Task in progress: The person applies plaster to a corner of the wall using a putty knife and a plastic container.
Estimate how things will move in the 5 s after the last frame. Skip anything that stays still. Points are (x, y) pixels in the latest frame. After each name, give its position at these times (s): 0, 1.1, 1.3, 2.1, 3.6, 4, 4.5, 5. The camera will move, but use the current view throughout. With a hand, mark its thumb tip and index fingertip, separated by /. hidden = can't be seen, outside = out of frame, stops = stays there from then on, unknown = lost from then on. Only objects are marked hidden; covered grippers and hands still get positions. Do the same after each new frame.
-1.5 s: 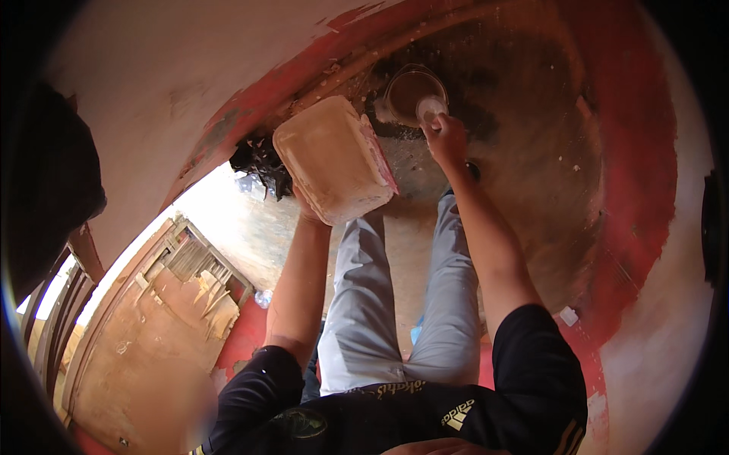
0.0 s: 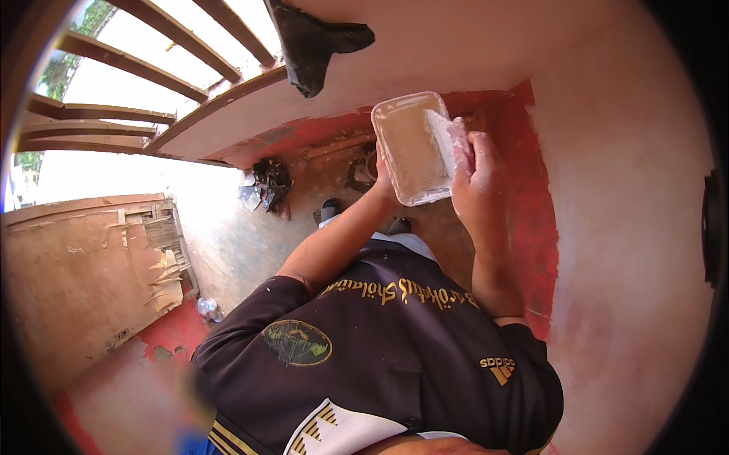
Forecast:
rectangular plastic plaster container: (415, 148) (355, 132) (356, 131) (429, 175) (411, 160) (366, 143) (322, 152) (319, 156)
red putty knife: (450, 143) (358, 124) (348, 130) (455, 179) (397, 261) (345, 235) (368, 198) (331, 173)
left hand: (380, 131)/(432, 118) (326, 104)/(379, 108) (329, 105)/(382, 109) (403, 138)/(459, 152) (372, 138)/(418, 143) (323, 124)/(370, 123) (298, 131)/(336, 126) (284, 134)/(339, 130)
right hand: (457, 154)/(463, 139) (364, 128)/(376, 109) (360, 139)/(378, 121) (465, 193)/(476, 179) (421, 292)/(415, 294) (366, 269)/(358, 268) (386, 237)/(402, 220) (350, 193)/(356, 178)

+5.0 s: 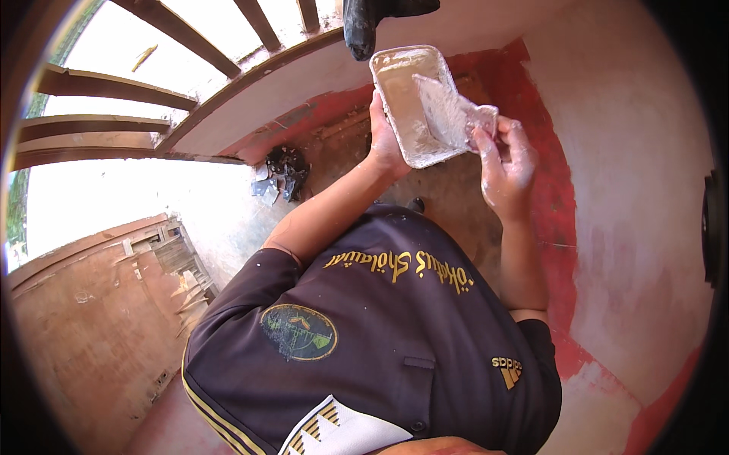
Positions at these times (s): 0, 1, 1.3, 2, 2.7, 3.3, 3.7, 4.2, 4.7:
rectangular plastic plaster container: (417, 106) (426, 135) (425, 133) (429, 144) (478, 134) (521, 126) (529, 123) (531, 124) (489, 100)
red putty knife: (454, 116) (466, 124) (430, 143) (471, 137) (500, 128) (547, 136) (552, 139) (559, 144) (528, 104)
left hand: (371, 87)/(435, 80) (392, 99)/(449, 98) (375, 107)/(443, 113) (387, 104)/(458, 106) (446, 95)/(496, 109) (489, 90)/(534, 109) (498, 92)/(541, 107) (502, 95)/(544, 105) (452, 83)/(494, 78)
right hand: (480, 133)/(483, 119) (485, 141)/(489, 132) (443, 154)/(448, 134) (491, 145)/(496, 127) (512, 131)/(505, 106) (555, 139)/(546, 120) (563, 141)/(554, 124) (569, 150)/(561, 133) (539, 110)/(535, 90)

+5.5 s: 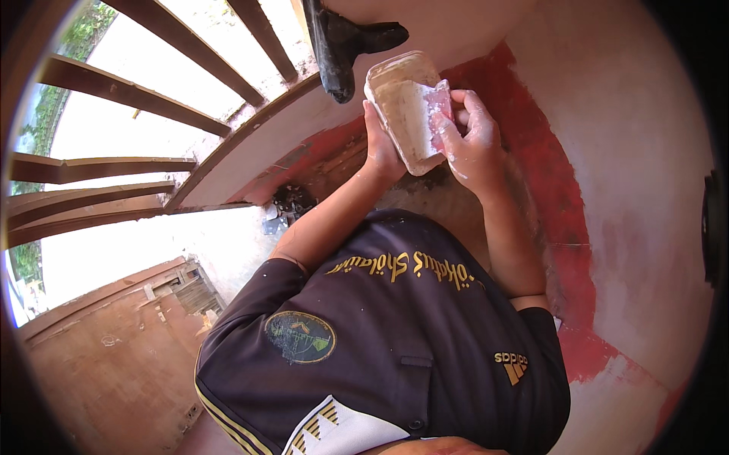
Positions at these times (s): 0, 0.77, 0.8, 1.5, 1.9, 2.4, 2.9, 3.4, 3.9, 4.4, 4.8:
rectangular plastic plaster container: (408, 111) (395, 116) (395, 115) (399, 116) (386, 113) (385, 112) (406, 111) (453, 148) (477, 170) (488, 170) (478, 154)
red putty knife: (431, 117) (407, 135) (400, 135) (429, 174) (459, 161) (420, 147) (498, 171) (509, 178) (514, 199) (520, 209) (528, 217)
left hand: (358, 101)/(418, 87) (355, 103)/(405, 98) (356, 103)/(405, 99) (354, 105)/(400, 96) (345, 106)/(386, 90) (343, 112)/(384, 96) (359, 109)/(407, 93) (421, 137)/(460, 128) (448, 156)/(486, 149) (459, 159)/(493, 152) (445, 150)/(477, 134)
right hand: (439, 117)/(443, 102) (413, 127)/(403, 116) (411, 129)/(401, 120) (450, 200)/(424, 183) (499, 179)/(487, 164) (451, 168)/(449, 164) (525, 201)/(528, 193) (540, 191)/(539, 183) (538, 203)/(534, 198) (541, 210)/(537, 205) (548, 216)/(543, 210)

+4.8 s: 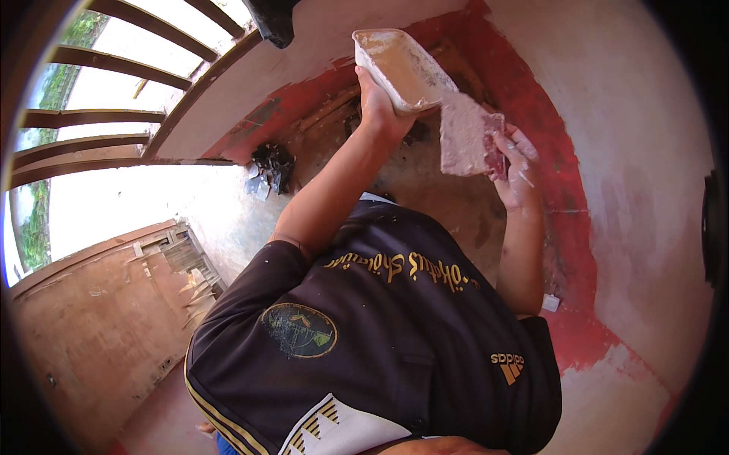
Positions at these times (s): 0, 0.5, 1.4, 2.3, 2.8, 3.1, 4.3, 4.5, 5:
rectangular plastic plaster container: (402, 72) (396, 77) (394, 100) (380, 78) (372, 66) (365, 60) (349, 68) (348, 80) (310, 100)
red putty knife: (469, 136) (496, 100) (448, 114) (408, 75) (391, 67) (378, 56) (399, 68) (407, 74) (411, 58)
left hand: (358, 68)/(400, 52) (353, 77)/(398, 60) (364, 88)/(416, 67) (331, 64)/(396, 50) (331, 44)/(388, 45) (331, 39)/(377, 43) (320, 48)/(362, 52) (319, 58)/(361, 65) (291, 82)/(318, 82)
right hand: (495, 135)/(491, 130) (518, 126)/(526, 123) (490, 109)/(494, 84) (433, 68)/(442, 48) (399, 60)/(409, 47) (392, 49)/(403, 37) (414, 82)/(417, 69) (418, 90)/(419, 78) (419, 69)/(418, 64)

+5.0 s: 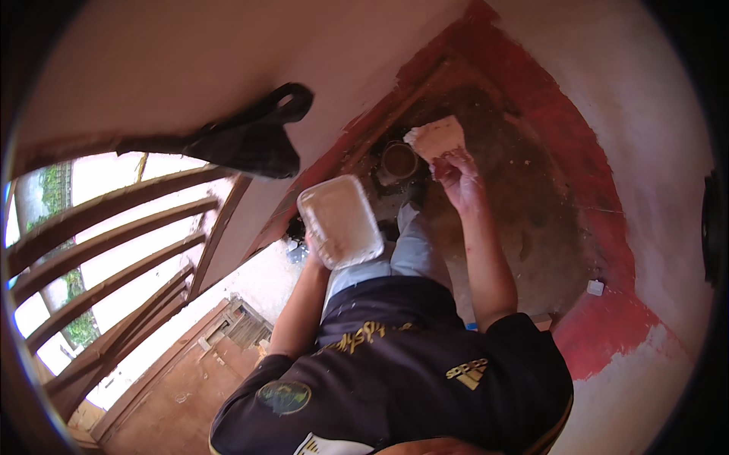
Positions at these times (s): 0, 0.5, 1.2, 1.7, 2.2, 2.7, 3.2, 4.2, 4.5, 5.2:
rectangular plastic plaster container: (341, 222) (328, 220) (316, 236) (319, 231) (324, 222) (323, 218) (325, 217) (313, 231) stops
red putty knife: (437, 140) (413, 106) (359, 129) (325, 156) (330, 158) (335, 160) (334, 169) (350, 144) (335, 158) (368, 124)
left hand: (312, 208)/(339, 193) (319, 210)/(343, 202) (303, 231)/(331, 226) (310, 227)/(335, 222) (309, 216)/(338, 210) (311, 213)/(338, 207) (310, 212)/(340, 206) (300, 227)/(329, 219) stops
right hand: (451, 155)/(448, 146) (419, 113)/(415, 108) (359, 140)/(361, 131) (333, 168)/(328, 156) (338, 167)/(334, 157) (342, 164)/(339, 150) (348, 171)/(343, 166) (352, 152)/(350, 143) (335, 162)/(337, 149) (362, 137)/(361, 127)

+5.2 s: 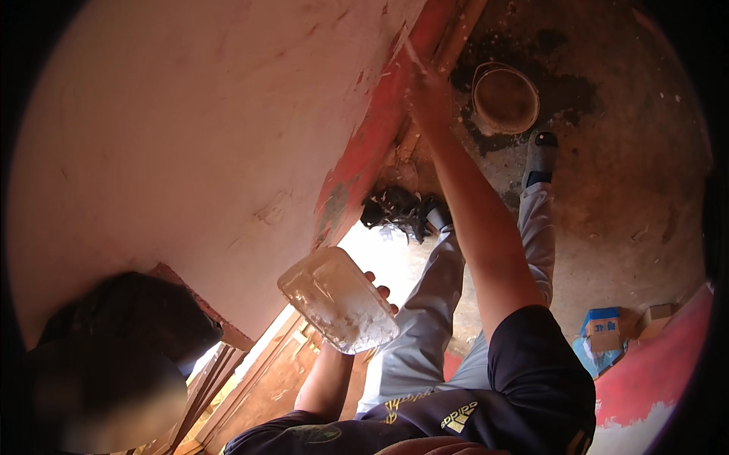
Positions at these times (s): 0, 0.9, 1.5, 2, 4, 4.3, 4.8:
red putty knife: (415, 57) (468, 4) outside (424, 80) (391, 158) (392, 153) (395, 143)
right hand: (411, 84)/(404, 66) (465, 22)/(459, 23) (454, 11)/(457, 12) (423, 102)/(417, 91) (413, 133)/(408, 122) (479, 3)/outside (410, 147)/(399, 134)

